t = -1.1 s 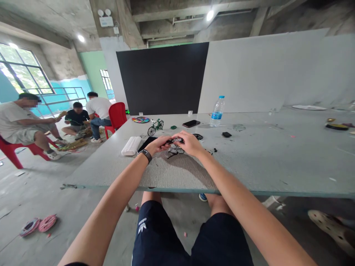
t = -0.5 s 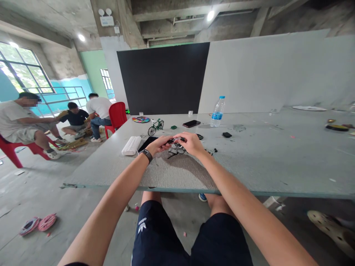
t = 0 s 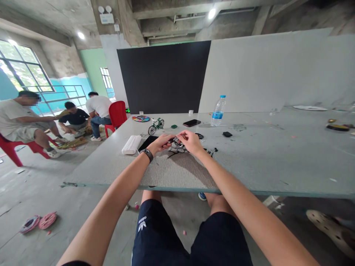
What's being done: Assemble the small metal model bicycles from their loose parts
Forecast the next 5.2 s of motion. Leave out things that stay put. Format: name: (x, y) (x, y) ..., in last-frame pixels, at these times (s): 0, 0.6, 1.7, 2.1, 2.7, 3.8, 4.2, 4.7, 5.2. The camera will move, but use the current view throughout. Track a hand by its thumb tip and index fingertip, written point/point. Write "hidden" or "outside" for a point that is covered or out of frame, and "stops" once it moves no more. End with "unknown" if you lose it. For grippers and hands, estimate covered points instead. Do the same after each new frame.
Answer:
left hand: (177, 135)/(174, 140) (174, 134)/(172, 139) (175, 135)/(174, 138) (171, 136)/(172, 139) (171, 138)/(172, 139) (180, 138)/(176, 134) (177, 135)/(172, 133) stops
right hand: (176, 135)/(178, 137) (176, 136)/(176, 137) (177, 136)/(176, 135) (176, 137)/(172, 135) (176, 140)/(172, 139) (179, 139)/(179, 137) (178, 141)/(179, 138) (173, 154)/(172, 152) (175, 146)/(174, 147)

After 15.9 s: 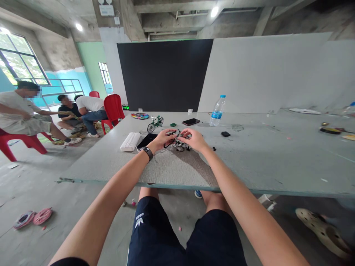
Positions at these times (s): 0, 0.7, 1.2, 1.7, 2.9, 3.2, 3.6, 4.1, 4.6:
right hand: (178, 138)/(182, 135) (180, 132)/(180, 133) (178, 132)/(180, 131) (177, 133)/(178, 133) (175, 132)/(172, 132) stops

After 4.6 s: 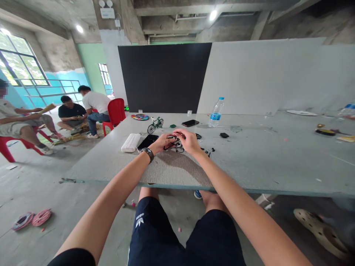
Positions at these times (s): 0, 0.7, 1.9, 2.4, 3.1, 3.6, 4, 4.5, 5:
dark green model bicycle frame: (171, 142) (171, 142) (172, 140) (175, 138) (174, 132) (169, 129) (171, 130) (175, 133) (172, 131)
right hand: (175, 133)/(173, 134) (173, 134)/(172, 133) (184, 130)/(184, 133) (178, 135)/(180, 141) (182, 130)/(184, 136) (177, 147)/(180, 145) (179, 139)/(179, 141) (186, 130)/(186, 133) (178, 138)/(180, 140)

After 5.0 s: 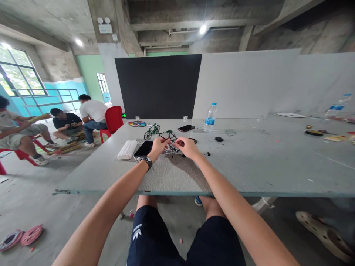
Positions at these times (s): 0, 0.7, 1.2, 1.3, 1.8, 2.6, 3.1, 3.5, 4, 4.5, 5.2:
dark green model bicycle frame: (168, 137) (170, 138) (168, 140) (168, 140) (168, 140) (167, 140) (161, 138) stops
right hand: (174, 143)/(176, 145) (177, 140)/(179, 144) (175, 141)/(177, 143) (174, 141)/(177, 143) (174, 141)/(176, 143) (173, 143)/(177, 143) (182, 133)/(178, 135) (179, 139)/(177, 140) (182, 148)/(181, 148) (184, 146)/(182, 146) (187, 142)/(186, 144)

